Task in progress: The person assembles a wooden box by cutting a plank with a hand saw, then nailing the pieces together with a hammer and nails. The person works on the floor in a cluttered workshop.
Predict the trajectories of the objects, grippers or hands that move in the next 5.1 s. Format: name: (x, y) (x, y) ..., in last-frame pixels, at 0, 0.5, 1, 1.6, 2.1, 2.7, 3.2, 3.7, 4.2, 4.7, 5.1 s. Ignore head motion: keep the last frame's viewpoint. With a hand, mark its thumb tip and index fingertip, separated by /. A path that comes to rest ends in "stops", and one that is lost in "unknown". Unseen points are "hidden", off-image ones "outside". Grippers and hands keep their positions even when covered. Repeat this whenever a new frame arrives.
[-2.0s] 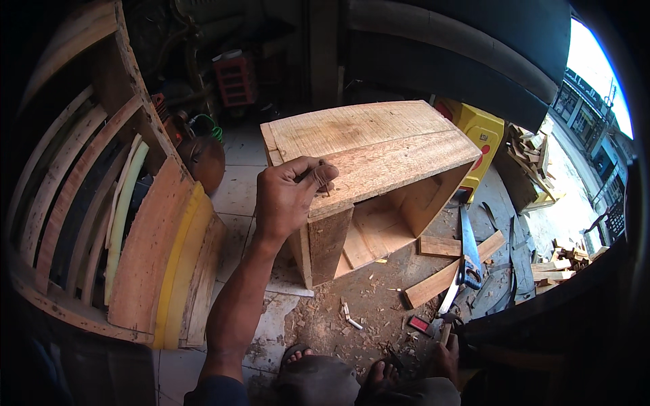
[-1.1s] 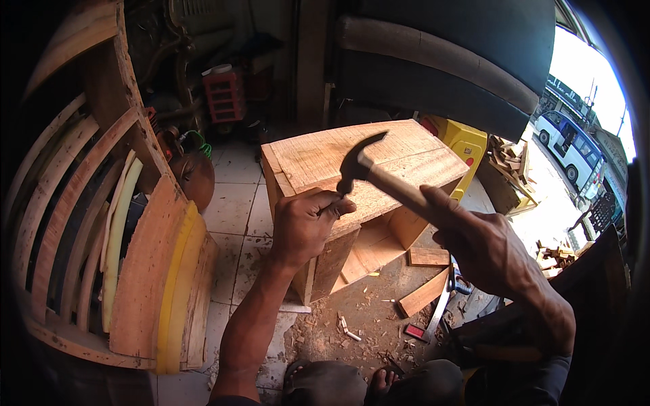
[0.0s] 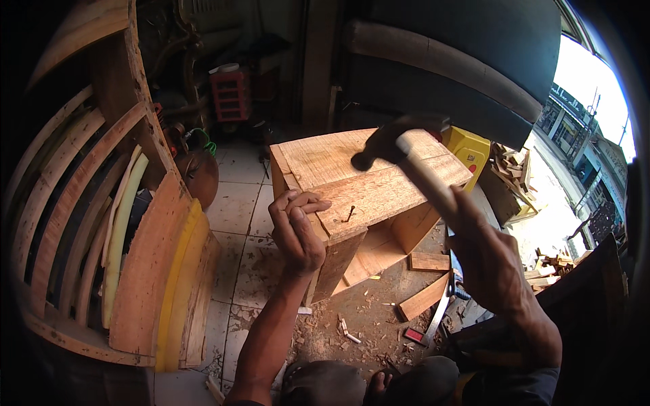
wooden box: (366, 208) (366, 208) (366, 208) (366, 208) (366, 208) (366, 208) (366, 208) (354, 214) (391, 192) (372, 202) (384, 201)
claw hammer with wooden handle: (424, 178) (516, 129) (409, 215) (417, 215) (395, 237) (433, 200) (412, 321) (404, 322) (399, 318) (396, 315) (392, 317)
left hand: (298, 210)/(300, 191) (293, 211)/(298, 197) (298, 211)/(302, 199) (313, 208)/(319, 195) (305, 210)/(308, 197) (304, 215)/(308, 201) (303, 276)/(279, 249) (268, 205)/(271, 204) (291, 102)/(303, 127) (391, 114)/(362, 116) (435, 180)/(420, 139)
right hand: (452, 256)/(443, 203) (486, 232)/(501, 171) (454, 260)/(443, 212) (464, 258)/(455, 219) (434, 271)/(427, 229) (439, 267)/(441, 227) (411, 334)/(415, 337) (371, 295)/(382, 264) (385, 265)/(375, 228) (383, 313)/(391, 300) (384, 333)/(392, 327)

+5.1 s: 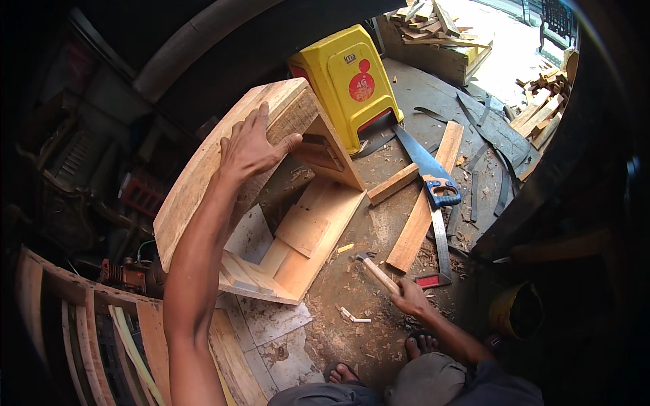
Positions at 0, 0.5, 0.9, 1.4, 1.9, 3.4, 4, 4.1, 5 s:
wooden box: (266, 198) (263, 185) (261, 184) (271, 188) (257, 216) (265, 213) stops
claw hammer with wooden handle: (384, 278) (440, 184) (326, 152) (363, 221) (404, 326) stops
left hand: (288, 136)/(251, 110) (292, 147)/(263, 113) (286, 149)/(260, 117) (275, 139)/(257, 113) (251, 125)/(240, 112) (381, 310)/(381, 291) (348, 317)/(347, 300) (349, 316)/(349, 298) (363, 312)/(364, 292)
right hand: (390, 296)/(397, 283) (383, 181)/(379, 177) (329, 171)/(334, 178) (357, 240)/(364, 242) (439, 312)/(442, 306) (519, 293)/(523, 287) (516, 320)/(517, 321) (516, 318)/(516, 318) (522, 306)/(519, 304)

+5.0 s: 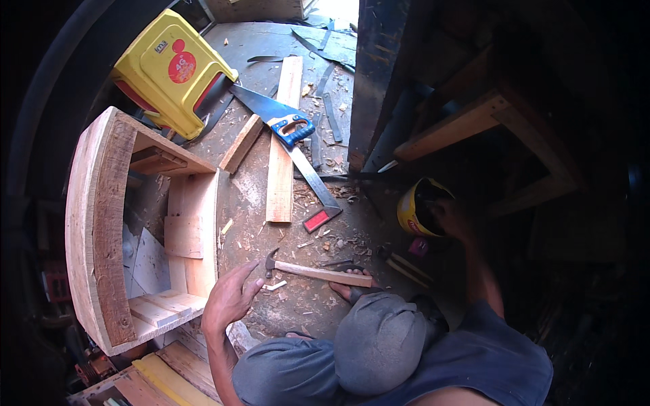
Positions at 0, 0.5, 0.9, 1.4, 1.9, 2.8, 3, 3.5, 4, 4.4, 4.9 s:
left hand: (262, 282)/(256, 262) (256, 294)/(250, 274) (249, 302)/(241, 283) (256, 299)/(248, 281) (259, 291)/(253, 273) (249, 300)/(241, 280) (251, 303)/(243, 283) (254, 301)/(247, 280) unknown
right hand: (436, 204)/(432, 202) (417, 393)/(404, 349) (373, 356)/(368, 332) (467, 198)/(474, 191) (462, 219)/(455, 217) (421, 206)/(421, 205) (422, 213)/(425, 212) (425, 216)/(424, 214) (420, 203)/(419, 204) (438, 201)/(429, 199) (420, 200)/(418, 197)

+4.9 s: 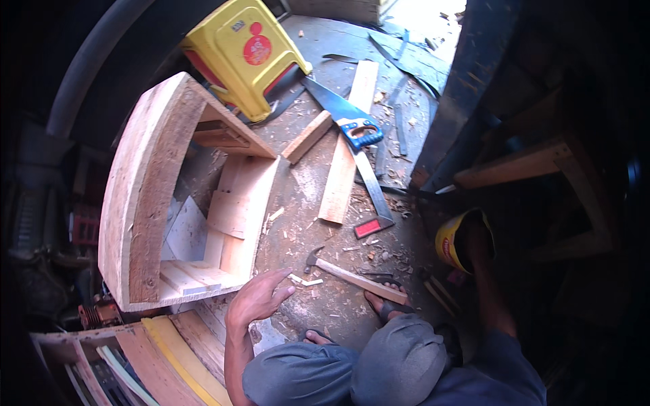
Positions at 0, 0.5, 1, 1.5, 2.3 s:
claw hammer with wooden handle: (353, 279) (353, 279) (353, 279) (353, 279) (345, 268)
steel nail: hidden hidden hidden (257, 255) (139, 134)
left hand: (294, 289)/(289, 269) (323, 273)/(324, 253) (332, 299)/(329, 274) (278, 265)/(256, 242) (140, 118)/(144, 121)
right hand: (469, 229)/(467, 226) (421, 224)/(423, 222) (108, 173)/(120, 166) (255, 232)/(247, 235) (365, 286)/(372, 267)

